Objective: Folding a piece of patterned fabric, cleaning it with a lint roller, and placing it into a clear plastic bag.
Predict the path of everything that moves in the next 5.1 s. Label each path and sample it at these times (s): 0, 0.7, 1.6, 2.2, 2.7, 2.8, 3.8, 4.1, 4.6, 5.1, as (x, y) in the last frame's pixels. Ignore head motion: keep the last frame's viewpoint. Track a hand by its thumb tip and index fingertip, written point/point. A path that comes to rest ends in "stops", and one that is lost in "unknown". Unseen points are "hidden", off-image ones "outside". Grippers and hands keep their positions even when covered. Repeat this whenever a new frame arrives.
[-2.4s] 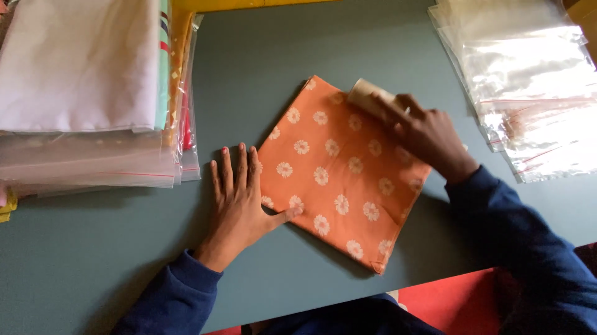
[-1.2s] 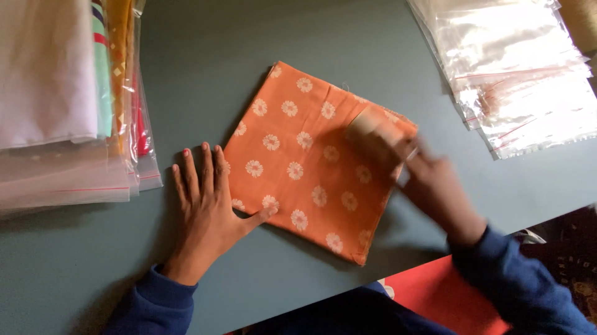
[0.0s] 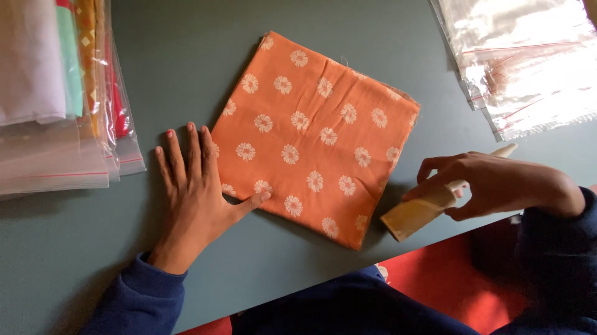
orange floral fabric: (311, 140) (311, 140) (301, 169) (297, 170) (303, 173) (303, 173) (300, 167) (300, 168) (301, 176) (302, 180)
lint roller with cream handle: (440, 199) (414, 129) (450, 67) (449, 75) stops
left hand: (268, 195)/(202, 129) (266, 191)/(204, 129) (221, 222)/(205, 220) (223, 117)/(198, 114) (231, 120)/(210, 120) (232, 120)/(211, 124) (226, 117)/(226, 102) (223, 122)/(225, 103) (218, 124)/(222, 114) (218, 119)/(223, 116)
right hand: (444, 207)/(402, 198) (428, 155)/(414, 124) (427, 75)/(448, 61) (367, 121)/(375, 98) (368, 118)/(398, 100) (369, 116)/(399, 99) (362, 121)/(359, 106) (367, 120)/(362, 101) (370, 117)/(361, 105) (378, 119)/(370, 112)

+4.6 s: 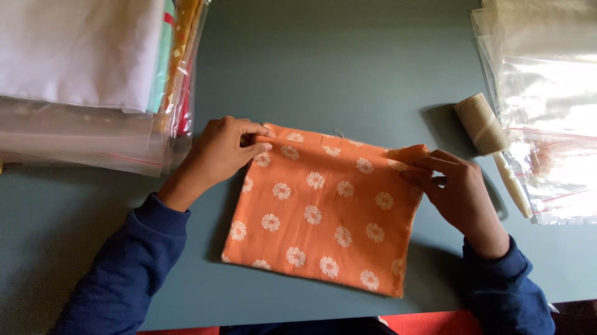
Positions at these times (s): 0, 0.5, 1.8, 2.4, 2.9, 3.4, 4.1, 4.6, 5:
orange floral fabric: (326, 208) (327, 213) (336, 201) (334, 199) (332, 170) (333, 157) (312, 181) (311, 193) (312, 184)
lint roller with cream handle: (493, 147) (493, 147) (493, 147) (493, 147) (493, 147) (493, 147) (493, 147) (493, 147) (477, 120)
left hand: (267, 146)/(272, 138) (270, 143)/(274, 141) (343, 191)/(340, 145) (356, 202)/(350, 140) (353, 176)/(351, 115) (353, 166)/(356, 100) (369, 161)/(363, 96) (360, 150)/(360, 101) (350, 154)/(358, 105)
right hand: (409, 172)/(402, 159) (416, 176)/(409, 166) (347, 216)/(348, 162) (350, 223)/(358, 152) (349, 194)/(360, 126) (350, 182)/(363, 116) (361, 217)/(371, 167) (437, 171)/(470, 127) (458, 137)/(478, 94)

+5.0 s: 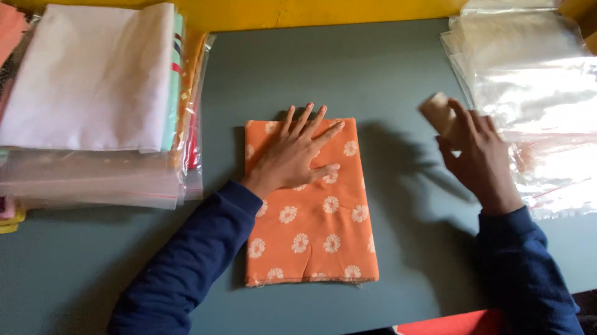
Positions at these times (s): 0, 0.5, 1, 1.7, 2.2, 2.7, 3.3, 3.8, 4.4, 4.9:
lint roller with cream handle: (451, 128) (389, 138) (394, 160) (404, 239) (371, 187) (349, 253) (354, 235) (453, 137) (471, 160) (471, 160)
left hand: (338, 166)/(342, 122) (332, 146)/(339, 130) (342, 149)/(346, 120) (346, 157)/(347, 120) (345, 157)/(345, 120) (346, 158)/(346, 121) (346, 160)/(344, 117) (356, 197)/(362, 141) stops
right hand: (437, 144)/(449, 105) (377, 149)/(367, 121) (384, 175)/(371, 149) (400, 264)/(376, 253) (362, 207)/(354, 179) (345, 276)/(325, 262) (366, 254)/(350, 243) (451, 144)/(458, 112) (518, 129)/(527, 113) (543, 103)/(547, 97)

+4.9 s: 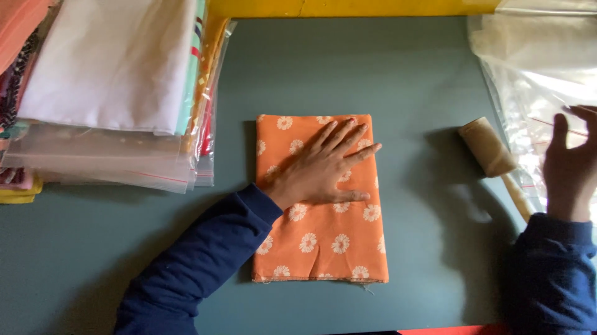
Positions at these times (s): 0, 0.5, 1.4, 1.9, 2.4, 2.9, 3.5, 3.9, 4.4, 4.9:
orange floral fabric: (318, 197) (318, 197) (318, 197) (318, 197) (318, 197) (318, 197) (318, 197) (318, 197) (318, 197) (313, 210)
clear plastic zip bag: (539, 79) (425, 93) (434, 94) (421, 72) (343, 91) (300, 81) (317, 73) (318, 73) (312, 66) (303, 63)
left hand: (369, 200)/(379, 144) (367, 202)/(377, 142) (366, 202)/(367, 134) (367, 202)/(370, 132) (339, 157)/(348, 145) (272, 135)/(271, 128) (282, 132)/(281, 128) (262, 123)/(275, 128) (259, 104)/(267, 83) (263, 105)/(277, 87)
right hand: (560, 116)/(566, 110) (418, 154)/(425, 141) (439, 174)/(429, 145) (437, 130)/(435, 112) (351, 151)/(343, 129) (355, 152)/(350, 144) (377, 132)/(369, 136) (370, 139)/(359, 140) (362, 141)/(354, 116) (288, 135)/(285, 121)

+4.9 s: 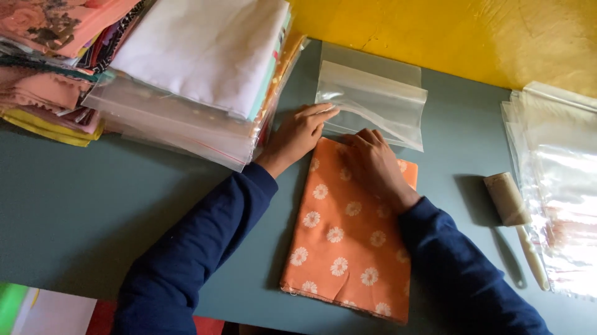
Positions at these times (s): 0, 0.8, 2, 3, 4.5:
orange floral fabric: (354, 228) (356, 224) (361, 216) (367, 211) (373, 206)
left hand: (322, 123)/(340, 111) (318, 143)/(344, 132) (328, 151)/(355, 137) (331, 148)/(358, 140) (330, 148)/(330, 137)
right hand: (342, 154)/(341, 142) (346, 151)/(350, 141) (402, 173)/(402, 165) (400, 162)/(404, 144) (413, 166)/(423, 146)

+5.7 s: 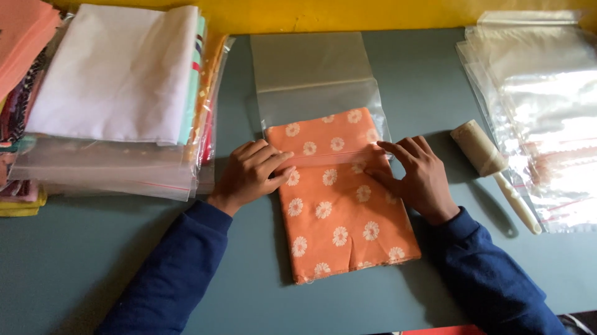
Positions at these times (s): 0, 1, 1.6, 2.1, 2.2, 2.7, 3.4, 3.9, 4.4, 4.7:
orange floral fabric: (339, 194) (336, 193) (331, 177) (330, 173) (331, 174) (330, 159) (335, 154) (325, 205) (323, 200) (334, 206)
clear plastic zip bag: (319, 99) (322, 102) (314, 99) (316, 93) (318, 92) (326, 94) (327, 93) (305, 126) (320, 127) (335, 132)
left hand: (290, 166)/(290, 158) (281, 159)/(288, 153) (281, 157)/(285, 150) (361, 142)/(374, 132) (363, 137)/(373, 130) (379, 135)/(380, 141) (291, 149)/(286, 149) (385, 185)/(375, 178) (384, 173)/(381, 187) (386, 189)/(393, 169)
right hand: (371, 171)/(382, 146) (289, 224)/(285, 174) (326, 191)/(298, 156) (320, 184)/(330, 146) (323, 182)/(329, 148) (322, 166)/(337, 141) (313, 161)/(314, 138) (330, 198)/(333, 179) (333, 204)/(328, 181) (398, 179)/(405, 180)

